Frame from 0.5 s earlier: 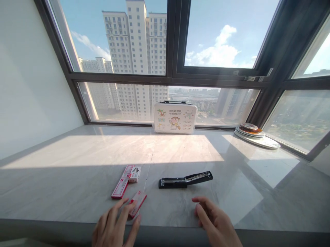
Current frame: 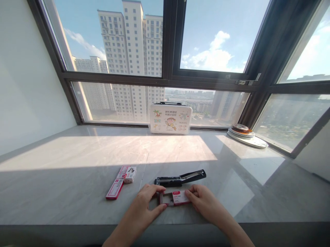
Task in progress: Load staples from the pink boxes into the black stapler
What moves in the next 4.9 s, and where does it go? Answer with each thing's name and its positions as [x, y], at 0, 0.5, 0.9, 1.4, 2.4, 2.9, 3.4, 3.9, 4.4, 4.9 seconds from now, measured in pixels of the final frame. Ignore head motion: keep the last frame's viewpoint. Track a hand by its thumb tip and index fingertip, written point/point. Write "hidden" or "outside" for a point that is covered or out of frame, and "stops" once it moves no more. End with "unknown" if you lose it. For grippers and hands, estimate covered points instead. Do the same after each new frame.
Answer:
black stapler: [180, 180] [180, 180] [180, 180] [180, 180] [178, 180] [174, 181] [170, 183] [170, 183] stops
pink staple box with sliding tray: [178, 198] [168, 196] [175, 197] [172, 198] stops
silver strip of staples: hidden hidden hidden [175, 194] hidden hidden [165, 182] stops
left hand: [164, 203]/[167, 191] [164, 204]/[166, 189] [162, 205]/[165, 188] [161, 205]/[165, 193] [161, 189]/[159, 181] [161, 190]/[160, 185] [160, 183]/[164, 184] [161, 183]/[164, 182] [161, 183]/[165, 182] [161, 184]/[164, 187]
right hand: [185, 190]/[188, 201] [176, 196]/[172, 200] [183, 190]/[181, 193] [181, 191]/[180, 195] [174, 194]/[172, 193] [165, 182]/[161, 183] [172, 181]/[172, 185] [169, 179]/[169, 185] stops

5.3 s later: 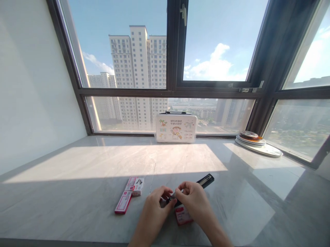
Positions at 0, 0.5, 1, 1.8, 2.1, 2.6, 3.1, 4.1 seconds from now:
black stapler: [183, 194] [183, 194] [189, 194] [192, 195] [202, 196] [188, 204] [188, 205] [187, 202]
pink staple box with sliding tray: [184, 216] [184, 216] [184, 216] [184, 216] [177, 212] [181, 216] [183, 222] [183, 222]
pink staple box: [123, 202] [123, 202] [123, 202] [123, 202] [123, 202] [123, 202] [124, 205] [183, 215]
left hand: [174, 199]/[174, 197] [174, 198]/[175, 198] [175, 204]/[175, 196] [169, 213]/[185, 201] [173, 227]/[189, 207] [175, 232]/[180, 198] [120, 219]/[125, 204] [144, 183]/[149, 173]
right hand: [178, 190]/[178, 195] [180, 191]/[180, 197] [202, 195]/[203, 201] [192, 191]/[195, 193] [199, 193]/[199, 200] [188, 201]/[183, 197] [197, 195]/[192, 193] [188, 204]/[187, 196]

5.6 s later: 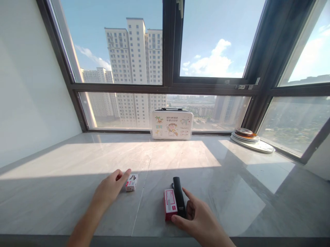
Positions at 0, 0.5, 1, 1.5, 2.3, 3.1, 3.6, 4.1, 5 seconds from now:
black stapler: [179, 198] [176, 197] [205, 192] [228, 192] stops
pink staple box with sliding tray: [170, 219] [168, 221] [197, 210] [221, 206] stops
pink staple box: [170, 214] [168, 216] [197, 205] [221, 202] stops
pink staple box: [170, 201] [168, 202] [197, 195] [222, 195] stops
small white staple box: [131, 183] [164, 185] [191, 181] [211, 181] stops
left hand: [134, 173]/[130, 183] [166, 182]/[161, 203] [195, 179]/[189, 200] [201, 175]/[201, 195] [164, 200]/[165, 183] stops
right hand: [176, 217]/[183, 189] [174, 225]/[172, 206] [203, 214]/[200, 204] [240, 206]/[240, 192] [169, 199]/[173, 182] [171, 199]/[172, 182] unknown

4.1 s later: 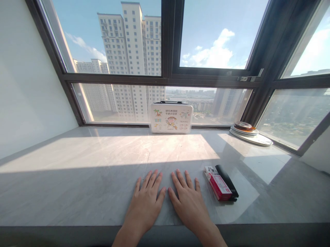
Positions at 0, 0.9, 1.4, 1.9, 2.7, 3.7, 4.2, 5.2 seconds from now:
black stapler: [227, 183] [227, 183] [227, 183] [209, 181] [179, 184] [178, 186] [189, 187] [186, 187]
pink staple box with sliding tray: [220, 196] [220, 196] [220, 196] [201, 196] hidden [155, 189] [158, 192] [164, 203]
pink staple box: [220, 192] [220, 192] [220, 192] [201, 191] [152, 186] [134, 183] stops
pink staple box: [222, 185] [222, 185] [222, 185] [202, 184] [152, 179] [143, 169] stops
small white staple box: [211, 172] [211, 172] [211, 172] [196, 172] [166, 172] stops
left hand: [164, 190]/[164, 174] [164, 190]/[164, 174] [163, 189]/[164, 175] [164, 189]/[164, 175] [156, 181]/[151, 182] [140, 184]/[136, 175] [162, 191]/[159, 184] [160, 212]/[165, 194]

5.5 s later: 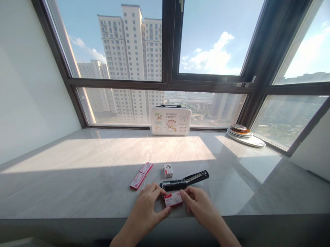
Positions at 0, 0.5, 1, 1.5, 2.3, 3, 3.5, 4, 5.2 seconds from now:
black stapler: [185, 182] [185, 182] [185, 182] [185, 182] [185, 182] [183, 178] [173, 179] [182, 179] [170, 183]
pink staple box with sliding tray: [173, 199] [177, 195] [166, 196] [172, 196] [177, 195] [175, 195] [175, 197] [138, 185] hidden
pink staple box: [146, 168] [146, 168] [146, 168] [146, 168] [146, 168] [146, 168] [146, 168] [146, 168] [154, 172]
silver strip of staples: [174, 183] [174, 183] [165, 180] [168, 198] [168, 197] hidden hidden hidden hidden
left hand: [167, 207]/[166, 198] [165, 204]/[164, 190] [164, 202]/[164, 192] [160, 198]/[154, 196] [163, 193]/[160, 201] [168, 189]/[170, 184] [178, 197]/[177, 192] [145, 187]/[140, 185] [162, 183]/[163, 173]
right hand: [184, 191]/[185, 201] [187, 184]/[187, 188] [166, 180]/[165, 182] [180, 190]/[181, 194] [182, 193]/[193, 201] [195, 168]/[192, 167] [169, 182]/[173, 180] [178, 180]/[180, 177] [169, 177]/[164, 177]

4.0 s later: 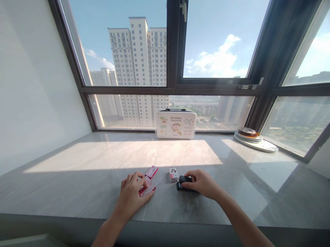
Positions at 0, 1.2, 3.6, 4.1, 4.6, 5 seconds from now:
black stapler: [187, 184] [176, 188] [145, 186] stops
pink staple box with sliding tray: [144, 189] hidden [135, 193] stops
pink staple box: [139, 183] hidden [128, 191] stops
pink staple box: [152, 172] [160, 176] [134, 176] stops
small white staple box: [174, 175] [168, 176] [140, 176] stops
left hand: [150, 190]/[146, 189] [168, 187]/[169, 177] unknown
right hand: [184, 185]/[185, 182] [174, 181]/[170, 182] unknown

